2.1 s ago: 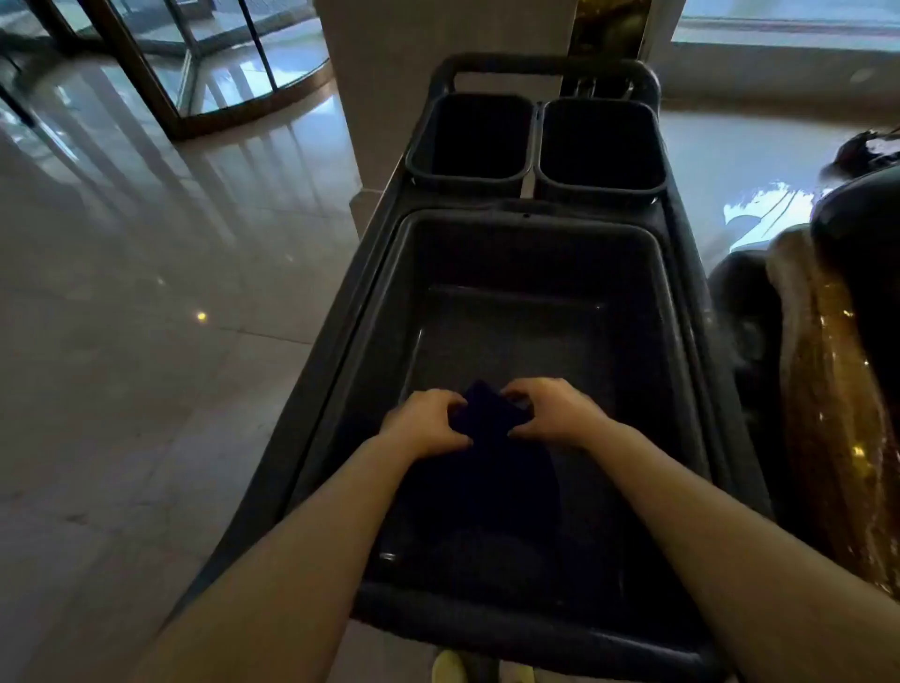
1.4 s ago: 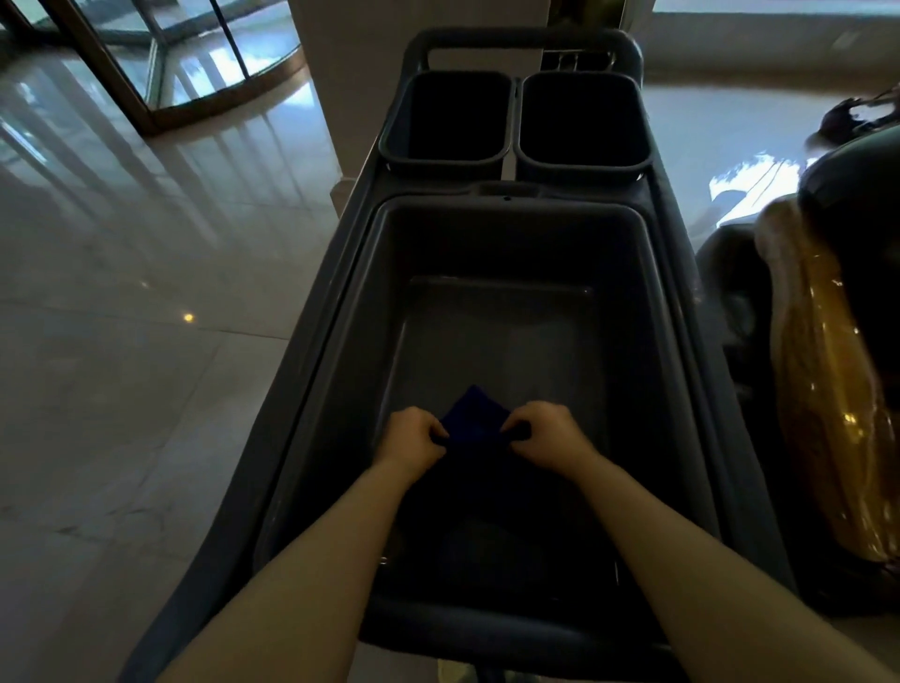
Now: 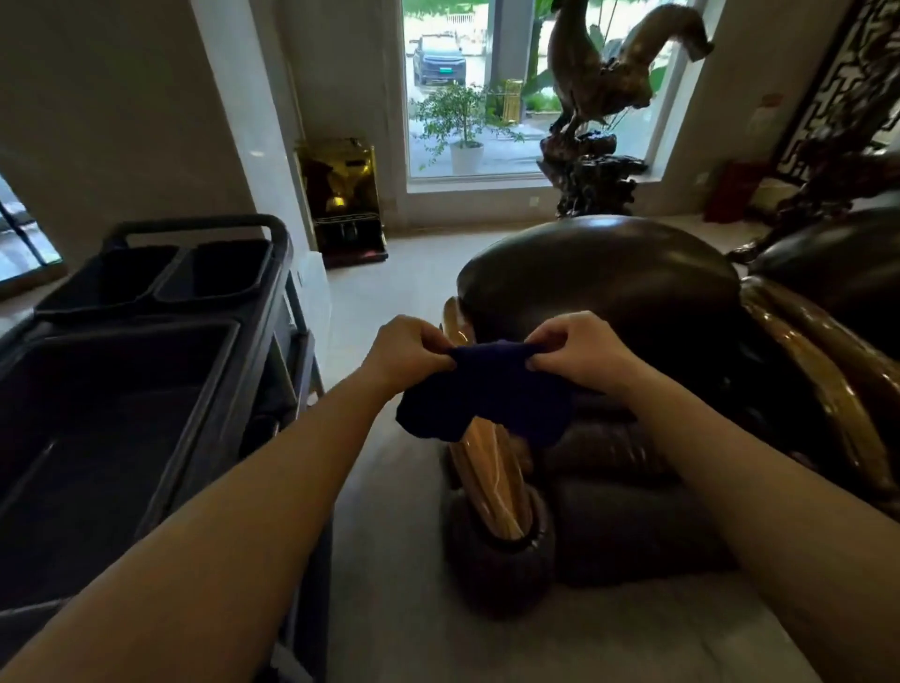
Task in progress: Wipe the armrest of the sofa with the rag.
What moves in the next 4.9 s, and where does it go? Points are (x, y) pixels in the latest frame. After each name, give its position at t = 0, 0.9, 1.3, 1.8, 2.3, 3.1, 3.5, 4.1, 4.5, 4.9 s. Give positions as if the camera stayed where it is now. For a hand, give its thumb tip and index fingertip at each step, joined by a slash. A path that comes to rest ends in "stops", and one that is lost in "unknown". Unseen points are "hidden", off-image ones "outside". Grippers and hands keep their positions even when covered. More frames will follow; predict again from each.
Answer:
dark blue rag: (489, 386) (520, 512) (513, 510) (510, 497) (489, 455) (479, 410) (471, 387) (462, 355) (466, 366) (461, 355)
left hand: (453, 365)/(459, 357) (506, 516)/(508, 507) (506, 526)/(498, 507) (503, 508)/(489, 486) (489, 462)/(481, 441) (477, 412)/(469, 396) (468, 387)/(463, 374) (458, 355)/(454, 344) (463, 369)/(459, 356) (457, 358)/(453, 346)
right hand: (528, 369)/(520, 354) (533, 522)/(531, 509) (523, 516)/(527, 492) (520, 497)/(528, 476) (496, 454)/(492, 437) (484, 408)/(484, 393) (476, 383)/(476, 371) (466, 349)/(467, 340) (469, 365)/(470, 356) (466, 351)/(466, 342)

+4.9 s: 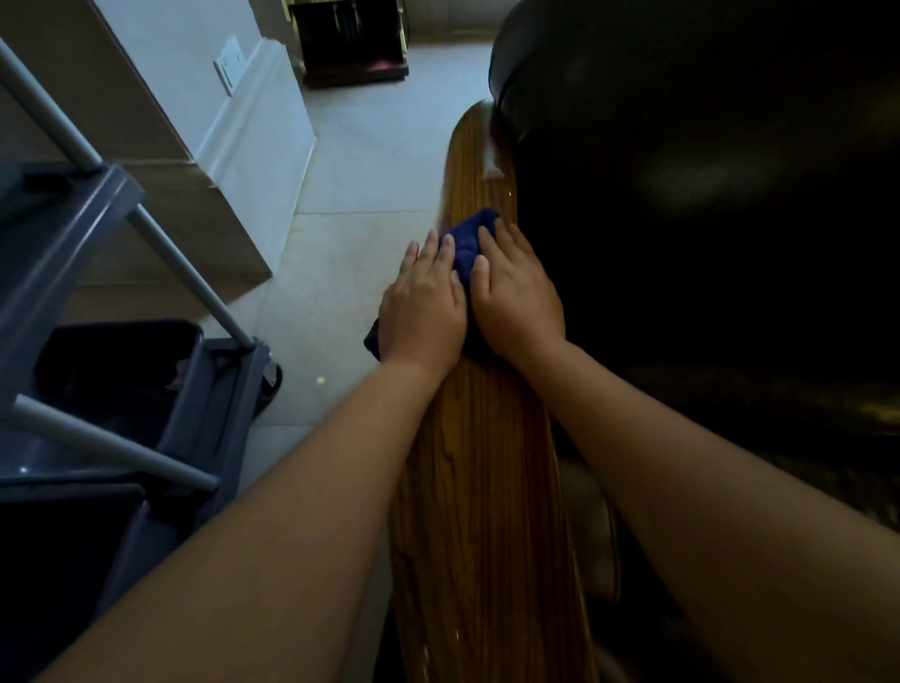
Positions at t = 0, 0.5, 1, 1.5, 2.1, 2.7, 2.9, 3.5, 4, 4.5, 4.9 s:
dark blue rag: (465, 265) (487, 462) (516, 531) (724, 557) hidden hidden hidden hidden hidden outside outside
left hand: (451, 273)/(445, 235) (464, 495)/(461, 421) (469, 499)/(478, 489) (528, 331)/(570, 297) unknown
right hand: (481, 255)/(488, 226) (501, 490)/(507, 408) (545, 504)/(522, 489) outside unknown

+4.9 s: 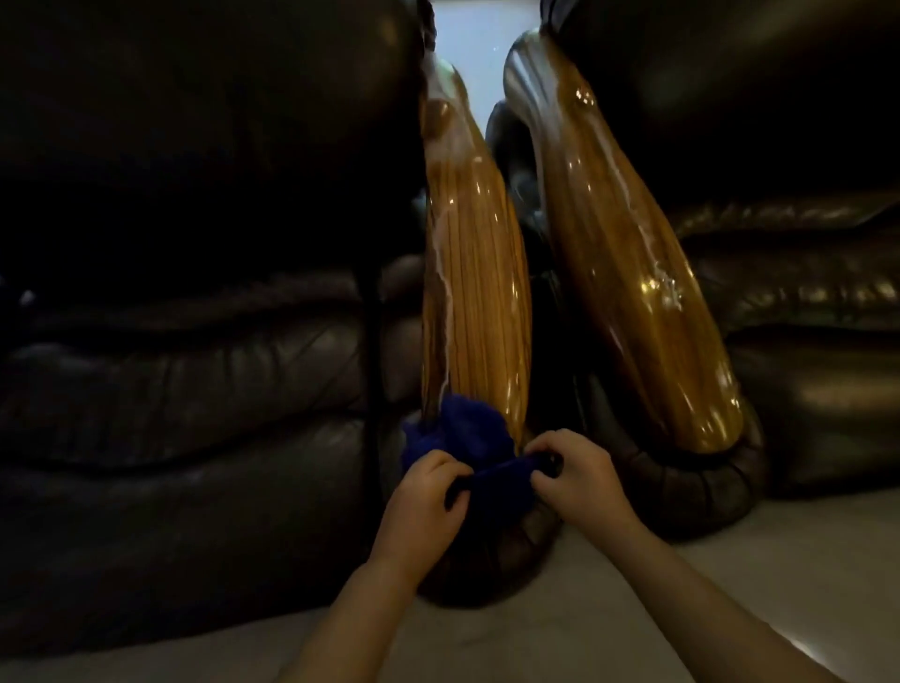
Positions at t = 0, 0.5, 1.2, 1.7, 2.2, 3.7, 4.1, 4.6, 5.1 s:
dark blue rag: (478, 458) (468, 408) (482, 278) (468, 379) (472, 259) (456, 139) (472, 194) (472, 249) (505, 247)
left hand: (470, 490)/(477, 465) (473, 448)/(455, 400) (475, 275)/(462, 232) (471, 415)/(450, 367) (470, 262)/(454, 221) (452, 139)/(435, 106) (465, 207)/(449, 159) (457, 289)/(464, 252) (487, 233)/(498, 223)
right hand: (528, 475)/(519, 455) (496, 423)/(536, 387) (495, 261)/(496, 229) (486, 393)/(490, 346) (493, 249)/(495, 216) (469, 129)/(468, 109) (479, 197)/(488, 153) (499, 306)/(497, 253) (530, 243)/(513, 232)

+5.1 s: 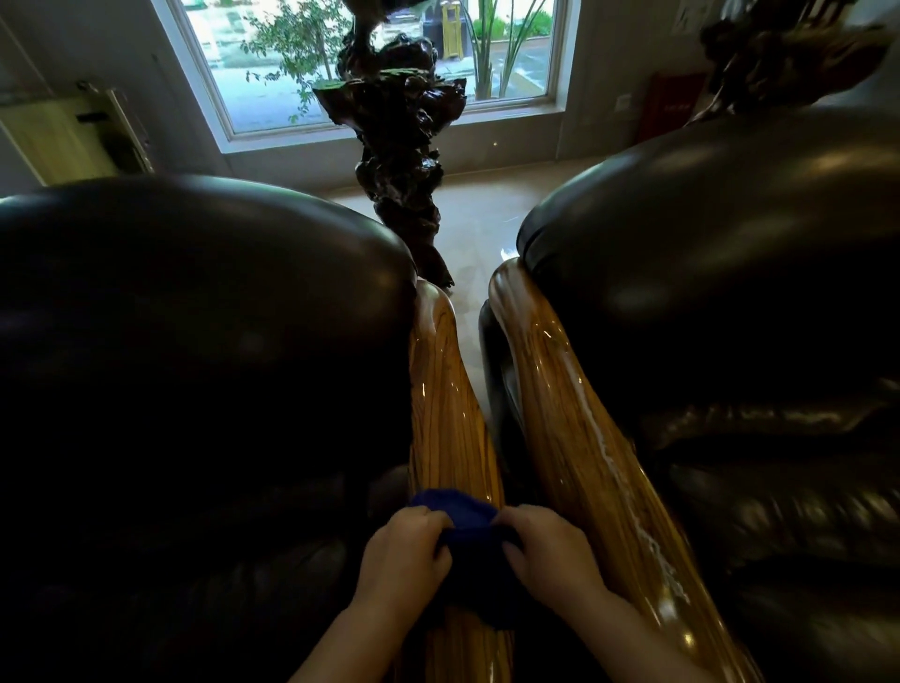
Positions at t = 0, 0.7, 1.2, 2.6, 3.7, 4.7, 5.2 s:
dark blue rag: (474, 542) (630, 421) outside (672, 580) (556, 343) (611, 470) (595, 430)
left hand: (455, 532)/(467, 517) (570, 356)/(582, 324) outside (648, 561)/(614, 522) (541, 329)/(521, 311) (610, 488)/(592, 448) (588, 430)/(567, 401)
right hand: (499, 535)/(483, 520) (700, 337)/(694, 321) outside (686, 574)/(690, 525) (561, 336)/(575, 311) (621, 486)/(618, 443) (604, 432)/(606, 397)

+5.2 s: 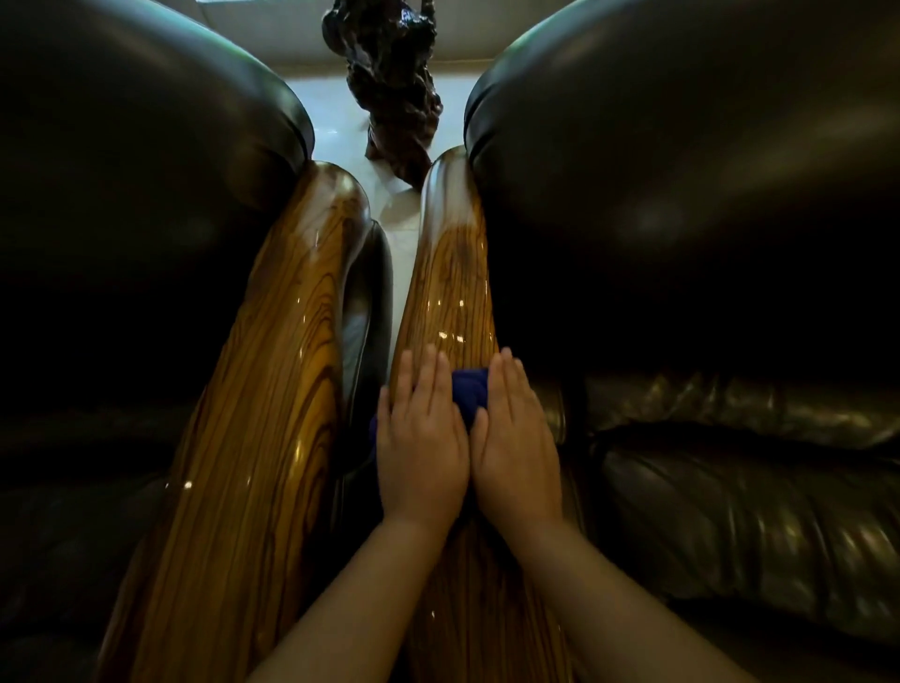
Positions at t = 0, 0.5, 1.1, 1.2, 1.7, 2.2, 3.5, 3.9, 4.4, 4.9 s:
dark blue rag: (468, 401) (463, 370) (464, 390) (473, 384) hidden hidden hidden hidden hidden outside
left hand: (458, 401)/(437, 351) (432, 345)/(407, 293) (408, 368)/(418, 344) (402, 351)/(415, 329) unknown
right hand: (478, 408)/(499, 354) (484, 346)/(491, 295) (504, 353)/(494, 343) (523, 336)/(510, 326) unknown

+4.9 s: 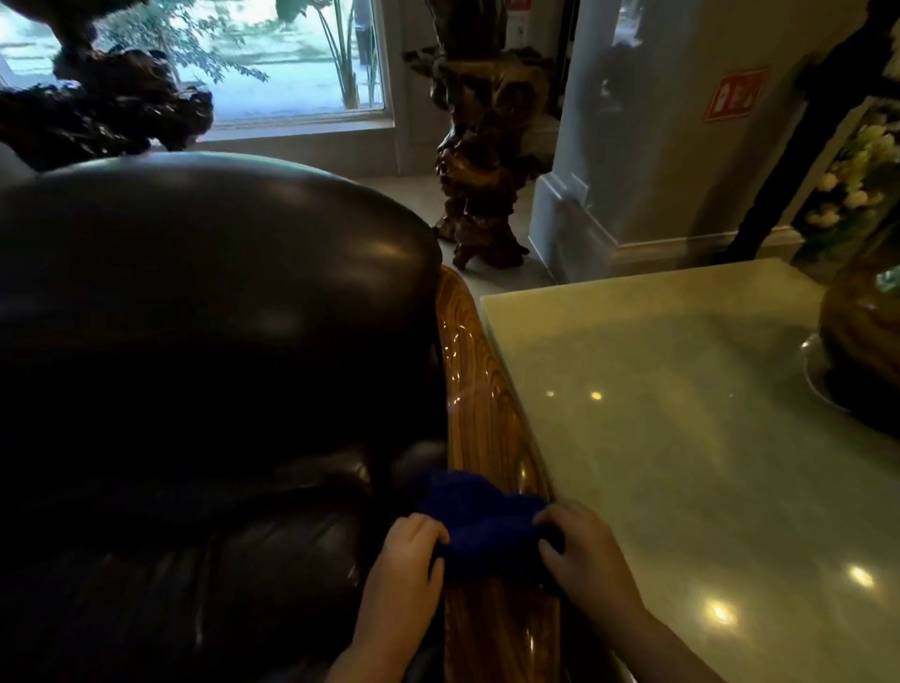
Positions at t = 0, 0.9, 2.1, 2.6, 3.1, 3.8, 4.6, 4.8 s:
dark blue rag: (487, 524) (470, 421) (473, 422) (467, 380) (462, 334) (486, 452) (512, 520) (527, 480)
left hand: (442, 560)/(455, 540) (463, 429)/(442, 397) (472, 440)/(471, 408) (465, 373)/(456, 347) (456, 328)/(450, 309) (475, 464)/(466, 422) (479, 481)/(488, 470) (482, 428)/(488, 415)
right hand: (534, 540)/(523, 523) (484, 420)/(495, 386) (489, 419)/(489, 399) (481, 365)/(480, 349) (472, 320)/(468, 305) (501, 458)/(511, 414) (555, 485)/(548, 486) (572, 431)/(560, 432)

